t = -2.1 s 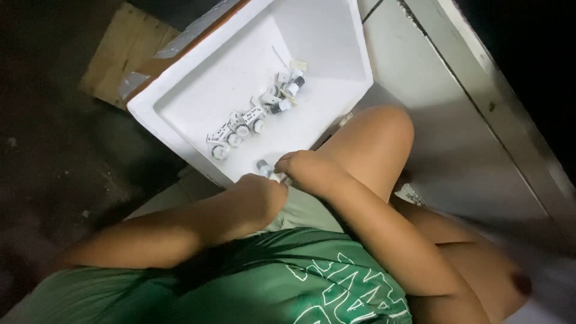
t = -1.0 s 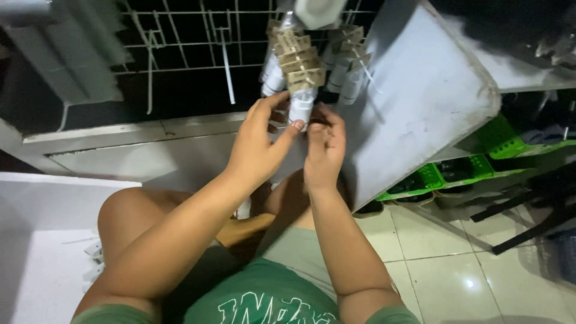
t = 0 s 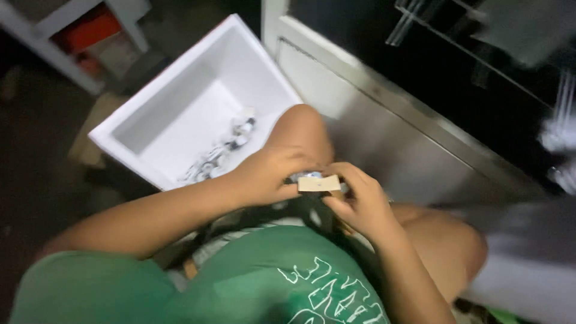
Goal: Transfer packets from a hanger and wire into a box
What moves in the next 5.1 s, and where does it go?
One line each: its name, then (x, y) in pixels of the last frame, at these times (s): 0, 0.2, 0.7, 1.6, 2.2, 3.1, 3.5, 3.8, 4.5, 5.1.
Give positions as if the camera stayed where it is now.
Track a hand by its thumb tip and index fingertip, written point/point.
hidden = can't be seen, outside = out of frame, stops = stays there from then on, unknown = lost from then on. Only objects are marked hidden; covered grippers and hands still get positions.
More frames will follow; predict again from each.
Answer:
white fitting packet with brown label: (315, 181) (271, 176) (259, 195) hidden hidden hidden (262, 149) stops
white fitting packet with brown label: outside outside outside outside outside (266, 166) (251, 135) stops
left hand: (318, 188)/(321, 168) (264, 180)/(266, 167) (252, 204)/(253, 197) (524, 192)/(542, 160) (542, 227)/(560, 164) (261, 176)/(265, 169) (270, 179)/(277, 168) (302, 172)/(308, 163) (559, 204)/(573, 166) (542, 242)/(536, 234)
right hand: (322, 196)/(323, 171) (279, 185)/(280, 164) (269, 202)/(262, 195) (556, 186)/(575, 201) (547, 216)/(569, 200) (284, 160)/(278, 160) (300, 171)/(301, 163) (410, 195)/(416, 193) (543, 203)/outside (553, 253)/(537, 244)

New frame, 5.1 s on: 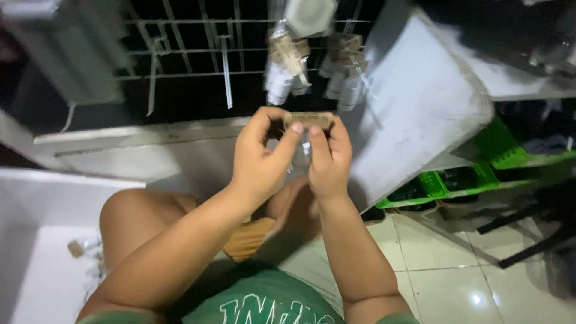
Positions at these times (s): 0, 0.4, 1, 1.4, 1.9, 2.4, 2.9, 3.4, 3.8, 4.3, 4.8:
white fitting packet with brown label: (307, 133) (146, 234) (147, 304) (73, 253) (73, 253) (73, 253) (73, 253) (73, 253) (73, 253) hidden hidden
white fitting packet with brown label: (282, 76) hidden hidden hidden (287, 46) (287, 53) (274, 102) (145, 216) (165, 266) hidden hidden
left hand: (297, 125)/(293, 123) (165, 230)/(157, 228) (183, 323)/outside (205, 244)/(202, 243) (279, 73)/(268, 49) (289, 68)/(276, 50) (273, 108)/(272, 101) (144, 224)/(136, 227) (158, 289)/(162, 290) (198, 202)/(195, 204) (278, 36)/(258, 9)
right hand: (316, 125)/(308, 128) (180, 223)/(173, 221) (190, 298)/(179, 301) (162, 206)/(155, 203) (303, 74)/(316, 68) (290, 72)/(293, 60) (281, 122)/(285, 109) (163, 213)/(157, 208) (175, 248)/(173, 251) (251, 125)/(249, 124) (294, 45)/(304, 39)

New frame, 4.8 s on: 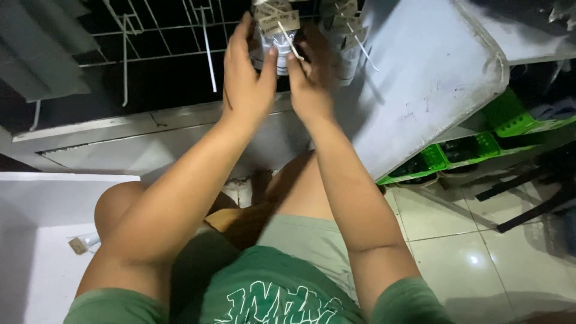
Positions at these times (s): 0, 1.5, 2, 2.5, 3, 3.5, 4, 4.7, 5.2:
white fitting packet with brown label: (280, 38) (167, 200) (129, 277) hidden hidden hidden hidden hidden hidden
white fitting packet with brown label: hidden hidden hidden hidden (276, 42) (276, 41) (299, 91) (146, 243) hidden
left hand: (271, 49)/(245, 16) (193, 184)/(189, 171) (147, 282)/(150, 275) (176, 263)/(177, 254) (253, 103)/(246, 80) (265, 44)/(255, 24) (286, 81)/(278, 71) (136, 256)/(130, 253) (183, 278)/(179, 270)
right hand: (291, 54)/(302, 42) (218, 171)/(213, 164) (162, 255)/(156, 258) (182, 217)/(180, 216) (300, 76)/(314, 57) (282, 58)/(294, 33) (316, 88)/(321, 79) (159, 233)/(142, 228) (185, 248)/(176, 243)

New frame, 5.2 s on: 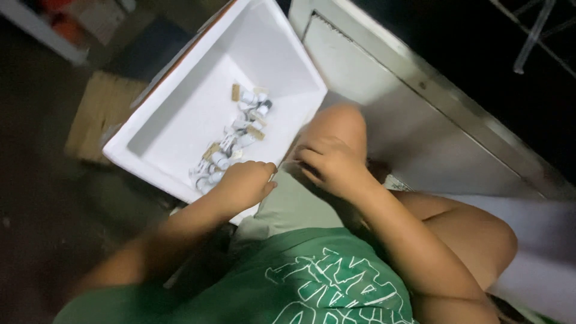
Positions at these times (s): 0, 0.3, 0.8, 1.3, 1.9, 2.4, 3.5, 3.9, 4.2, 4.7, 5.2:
white fitting packet with brown label: outside outside outside outside outside (302, 121) hidden hidden hidden hidden (381, 73)
white fitting packet with brown label: hidden hidden hidden outside outside outside outside outside outside (564, 190) (307, 113)
left hand: (270, 183)/(269, 173) (328, 158)/(331, 146) outside outside (493, 169)/(499, 162) (288, 126)/(288, 117) (508, 136)/(527, 112) outside outside (570, 187)/(575, 173) (288, 102)/(293, 79)
right hand: (300, 169)/(299, 159) (444, 152)/(452, 155) outside outside (467, 167)/(518, 158) (312, 120)/(307, 114) outside outside outside outside (321, 115)/(318, 105)

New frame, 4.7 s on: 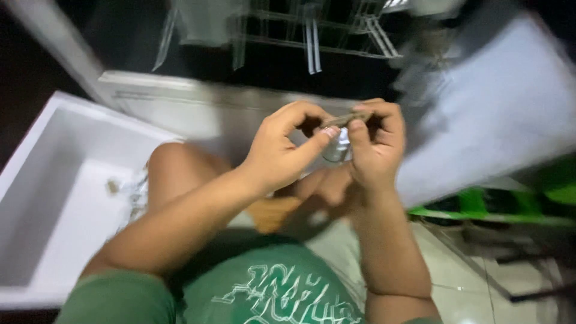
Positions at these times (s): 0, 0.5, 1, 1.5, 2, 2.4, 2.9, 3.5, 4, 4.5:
white fitting packet with brown label: (339, 135) (152, 181) (210, 231) hidden hidden hidden hidden hidden hidden hidden
white fitting packet with brown label: (456, 95) (456, 95) (456, 95) (456, 95) (456, 95) (396, 34) (391, 34) (271, 92) (171, 175) (162, 202)
left hand: (335, 132)/(333, 120) (68, 192)/(65, 171) (115, 163)/(114, 154) (133, 183)/(133, 177) (246, 136)/(250, 136) (369, 61)/(362, 43) (370, 64)/(369, 56) (276, 115)/(271, 95) (173, 186)/(169, 188) (153, 213)/(153, 218)
right hand: (353, 118)/(357, 111) (168, 175)/(160, 169) (214, 233)/(215, 227) (264, 168)/(259, 165) (348, 162)/(348, 157) (370, 73)/(393, 58) (377, 71)/(386, 64) (279, 124)/(294, 97) (189, 183)/(182, 180) (190, 188)/(188, 187)

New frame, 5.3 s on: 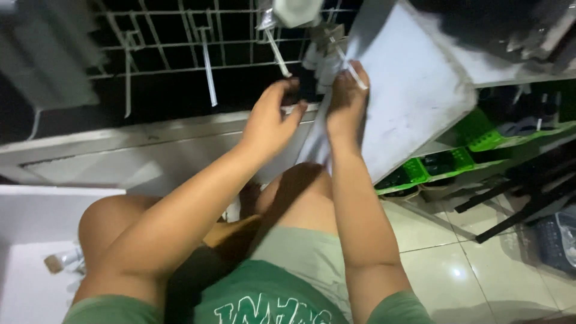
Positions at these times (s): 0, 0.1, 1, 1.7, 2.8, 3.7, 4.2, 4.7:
white fitting packet with brown label: (330, 59) (324, 52) (280, 138) (136, 228) hidden hidden (35, 271) (35, 271)
white fitting packet with brown label: hidden hidden (294, 27) hidden (318, 61) (317, 143) (86, 301) (84, 320)
left hand: (306, 102)/(297, 84) (323, 73)/(314, 59) (272, 131)/(269, 126) (131, 240)/(133, 236) (319, 74)/(308, 57) (312, 134)/(309, 123) (97, 300)/(90, 299) outside
right hand: (338, 76)/(355, 62) (341, 67)/(351, 55) (285, 125)/(295, 122) (145, 227)/(136, 224) (319, 68)/(322, 64) (319, 141)/(315, 132) (114, 290)/(107, 285) (115, 306)/(108, 304)

